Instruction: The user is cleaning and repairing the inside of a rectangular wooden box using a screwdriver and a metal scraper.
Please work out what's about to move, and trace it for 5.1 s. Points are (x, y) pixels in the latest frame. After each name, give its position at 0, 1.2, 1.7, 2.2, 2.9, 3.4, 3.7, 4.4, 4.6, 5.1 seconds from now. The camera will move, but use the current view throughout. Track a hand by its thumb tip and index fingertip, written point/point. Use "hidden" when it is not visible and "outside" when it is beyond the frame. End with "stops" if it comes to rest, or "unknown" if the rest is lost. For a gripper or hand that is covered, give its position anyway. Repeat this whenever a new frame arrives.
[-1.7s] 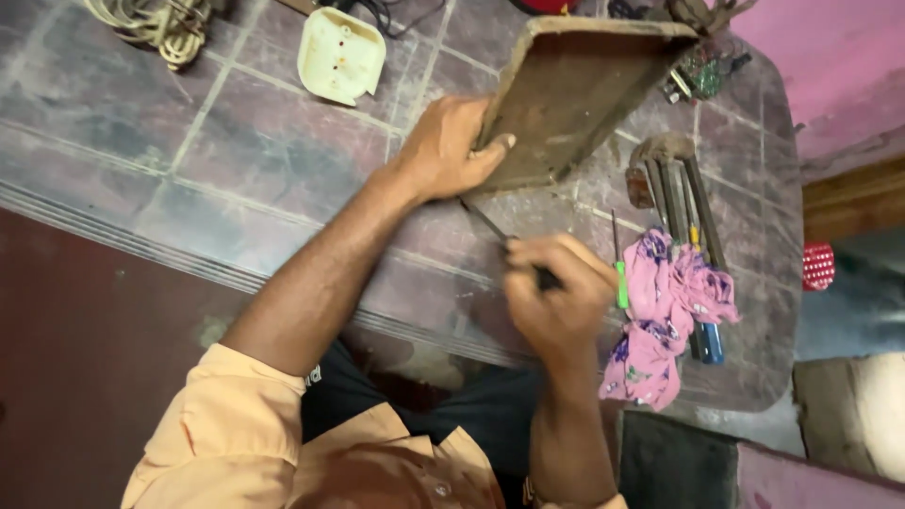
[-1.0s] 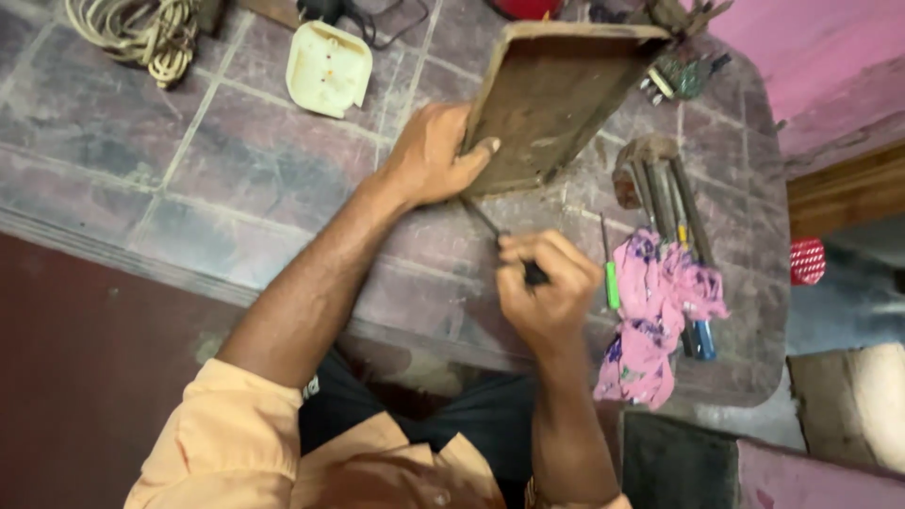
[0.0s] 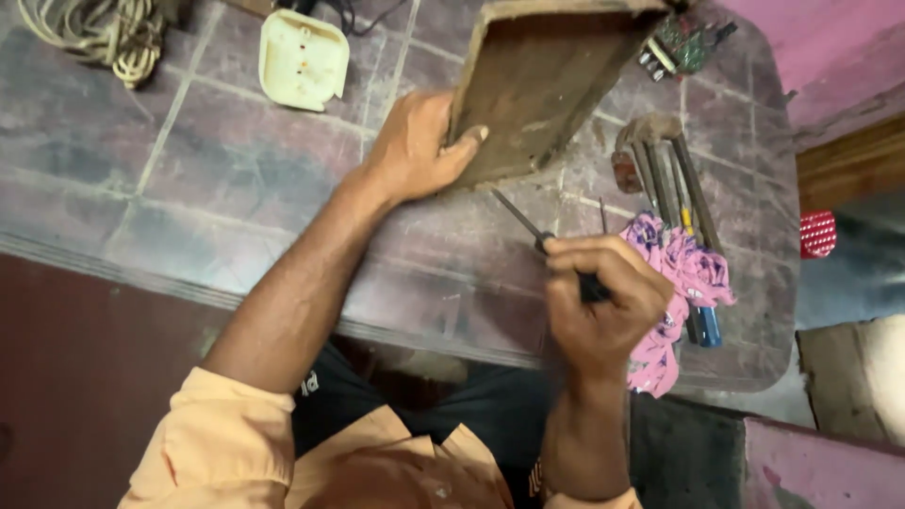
rusty rectangular box tray: (540, 88) (529, 86) (525, 95) (536, 89) (543, 106) (548, 108) (546, 107) (545, 110) (543, 111) (536, 108)
black-handled screwdriver: (546, 243) (516, 198) (528, 214) (530, 199) (572, 233) (539, 262) (541, 258) (576, 243) (576, 246) (568, 245)
left hand: (479, 138)/(466, 123) (480, 139)/(470, 132) (479, 142)/(468, 131) (481, 146)/(463, 138) (485, 161)/(479, 146) (488, 162)/(473, 150) (488, 162)/(463, 158) (490, 163)/(481, 150) (488, 163)/(478, 150) (486, 179)/(478, 155)
right hand: (555, 255)/(547, 249) (608, 186)/(562, 212) (619, 202)/(575, 229) (609, 201)/(563, 216) (562, 260)/(576, 233) (552, 275)/(555, 257) (558, 271)/(561, 250) (579, 261)/(580, 244) (581, 265)/(585, 249) (568, 261)/(580, 247)

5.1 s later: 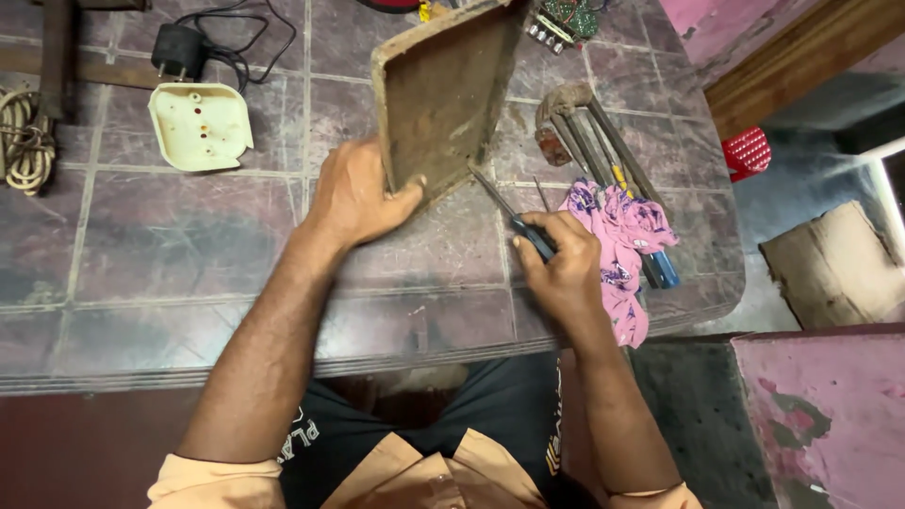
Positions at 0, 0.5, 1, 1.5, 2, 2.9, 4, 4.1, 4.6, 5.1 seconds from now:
rusty rectangular box tray: (443, 99) (450, 101) (455, 103) (428, 105) (423, 122) (422, 124) (424, 117) (425, 118) stops
black-handled screwdriver: (515, 221) (483, 240) (486, 245) (498, 245) (457, 265) (462, 246) (457, 261) (483, 227) (436, 275) (488, 214)
left hand: (416, 180)/(402, 159) (413, 181)/(400, 168) (411, 183)/(395, 172) (397, 166)/(384, 144) (392, 143)/(387, 92) (381, 151)/(401, 98) (375, 145)/(396, 92) (376, 148)/(399, 94) (376, 144)/(397, 92) (383, 153)/(404, 99)
right hand: (519, 235)/(525, 219) (493, 258)/(486, 241) (489, 263)/(482, 247) (509, 254)/(506, 238) (468, 280)/(461, 262) (464, 275)/(460, 255) (471, 272)/(468, 253) (481, 255)/(480, 237) (459, 282)/(453, 264) (488, 244)/(482, 225)

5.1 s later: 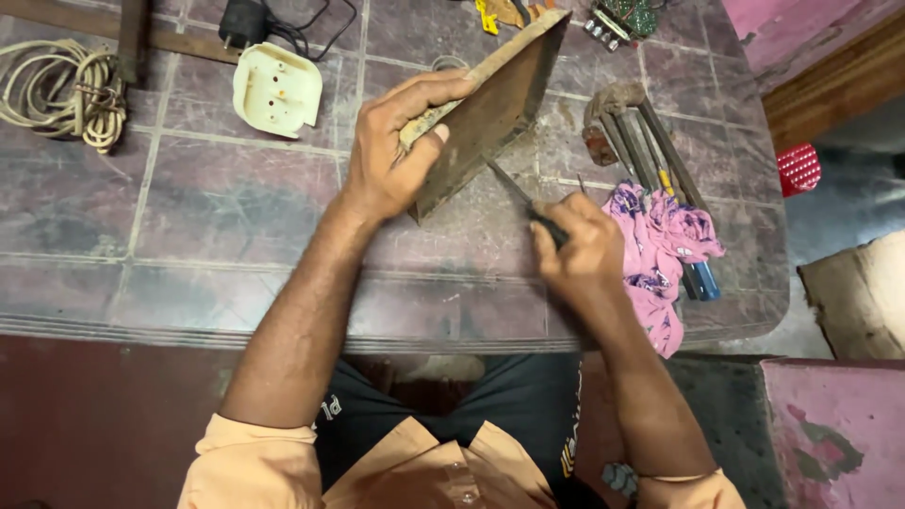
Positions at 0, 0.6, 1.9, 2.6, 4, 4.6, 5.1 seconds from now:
rusty rectangular box tray: (484, 113) (482, 109) (507, 151) (511, 150) (517, 141) (507, 139) (508, 142)
black-handled screwdriver: (532, 208) (502, 232) (615, 168) (572, 183) (550, 180) (543, 181) (558, 181)
left hand: (439, 138)/(465, 86) (434, 136)/(463, 88) (453, 133)/(469, 105) (446, 136)/(475, 103) (445, 136)/(475, 102) (439, 137)/(467, 101) (440, 131)/(467, 100)
right hand: (529, 238)/(525, 219) (510, 256)/(507, 238) (639, 150)/(661, 141) (599, 168)/(623, 168) (573, 160)/(594, 164) (558, 164)/(578, 169) (582, 160)/(604, 161)

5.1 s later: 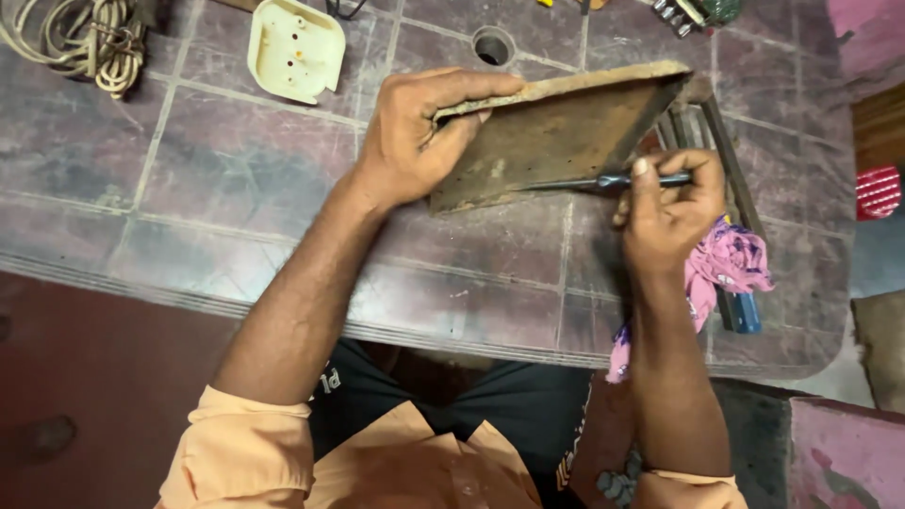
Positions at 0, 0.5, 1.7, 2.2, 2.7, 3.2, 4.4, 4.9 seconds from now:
rusty rectangular box tray: (552, 136) (562, 133) (562, 129) (559, 126) (527, 129) (508, 92) (507, 189) (517, 197)
black-handled screwdriver: (604, 182) (606, 183) (616, 182) (599, 185) (659, 162) (653, 156) (596, 217) (544, 185)
left hand: (476, 114)/(512, 81) (477, 108)/(511, 74) (476, 111)/(510, 78) (478, 99)/(507, 62) (459, 94)/(471, 64) (435, 110)/(437, 62) (484, 158)/(469, 103) (485, 188)/(476, 126)
right hand: (636, 163)/(661, 167) (630, 165)/(658, 169) (633, 167)/(657, 171) (614, 170)/(639, 168) (695, 169)/(722, 163) (685, 168)/(713, 167) (604, 236)/(611, 197) (558, 224)/(550, 193)

